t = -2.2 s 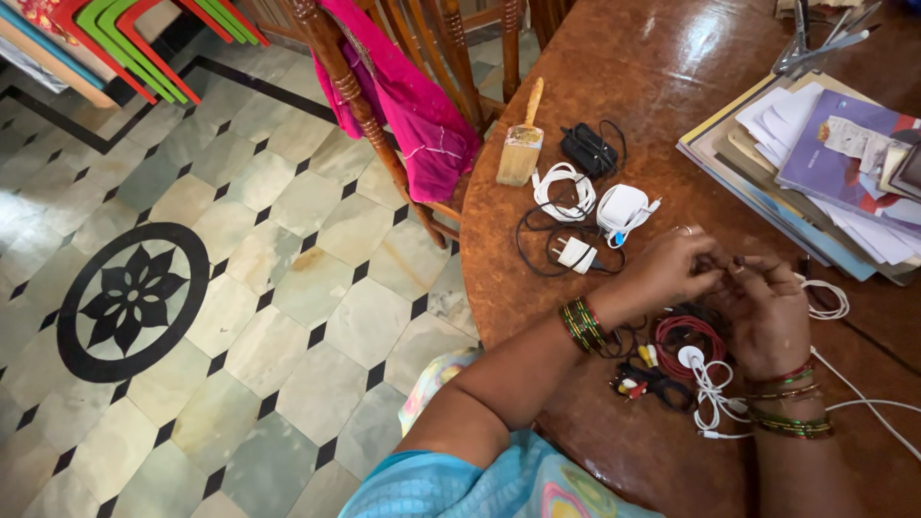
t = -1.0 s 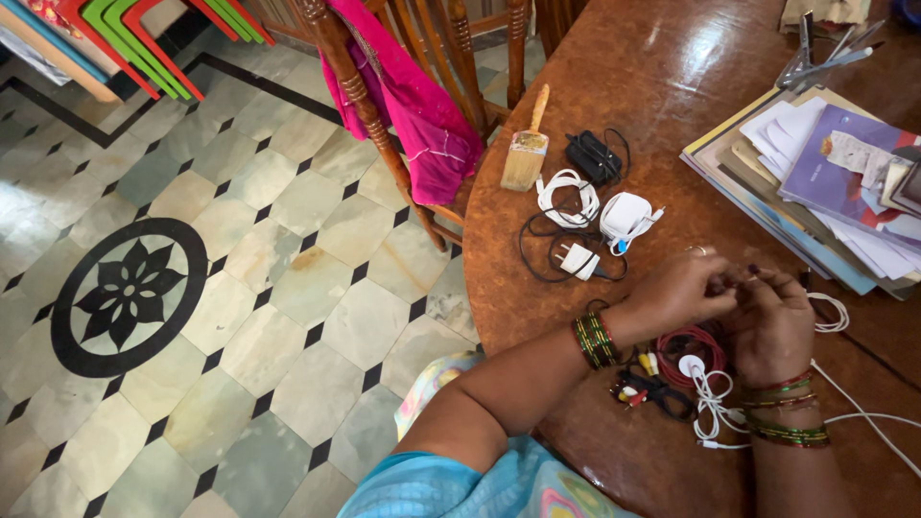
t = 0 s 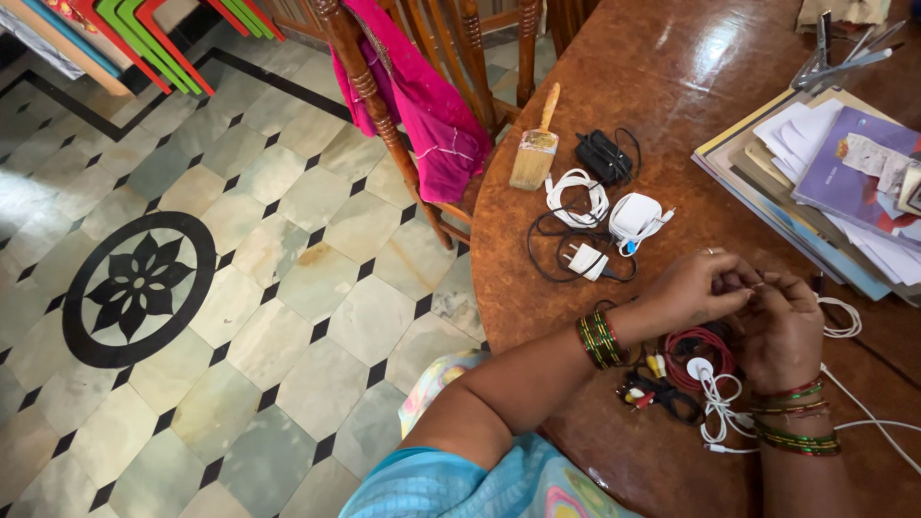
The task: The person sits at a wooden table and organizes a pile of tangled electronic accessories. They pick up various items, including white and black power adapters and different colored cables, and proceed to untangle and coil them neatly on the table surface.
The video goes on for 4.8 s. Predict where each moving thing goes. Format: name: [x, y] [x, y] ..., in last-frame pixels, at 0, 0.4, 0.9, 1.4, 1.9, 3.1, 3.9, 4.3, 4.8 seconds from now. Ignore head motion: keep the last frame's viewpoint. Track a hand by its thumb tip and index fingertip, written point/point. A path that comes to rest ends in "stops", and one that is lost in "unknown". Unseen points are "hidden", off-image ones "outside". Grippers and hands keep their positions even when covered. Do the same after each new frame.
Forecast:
small dark cable bundle: [754, 288] [751, 287] [751, 284] [747, 284] [747, 285] [747, 283] [741, 287] [740, 288] [731, 284]
left hand: [748, 297]/[751, 283] [744, 286]/[744, 274] [736, 277]/[732, 266] [729, 275]/[722, 262] [733, 278]/[726, 267] [733, 274]/[727, 267] [718, 254]/[707, 242] [714, 245]/[711, 236] [706, 239]/[701, 230]
right hand: [763, 285]/[766, 276] [763, 286]/[764, 277] [747, 292]/[755, 270] [737, 291]/[753, 270] [734, 294]/[749, 271] [739, 289]/[746, 273] [738, 292]/[742, 273] stops

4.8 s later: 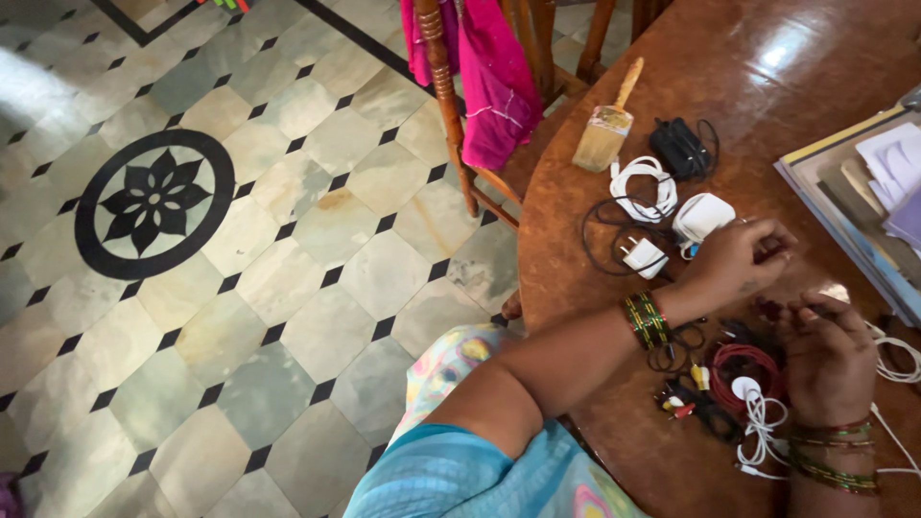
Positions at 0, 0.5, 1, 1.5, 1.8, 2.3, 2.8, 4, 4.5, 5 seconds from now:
right hand: [813, 321]/[813, 308] [809, 322]/[810, 311] [811, 321]/[810, 310] [809, 319]/[808, 310] [808, 319]/[807, 309] [805, 320]/[800, 303] [805, 319]/[802, 304] [795, 324]/[794, 308] [795, 323]/[789, 306] [793, 323]/[786, 306]

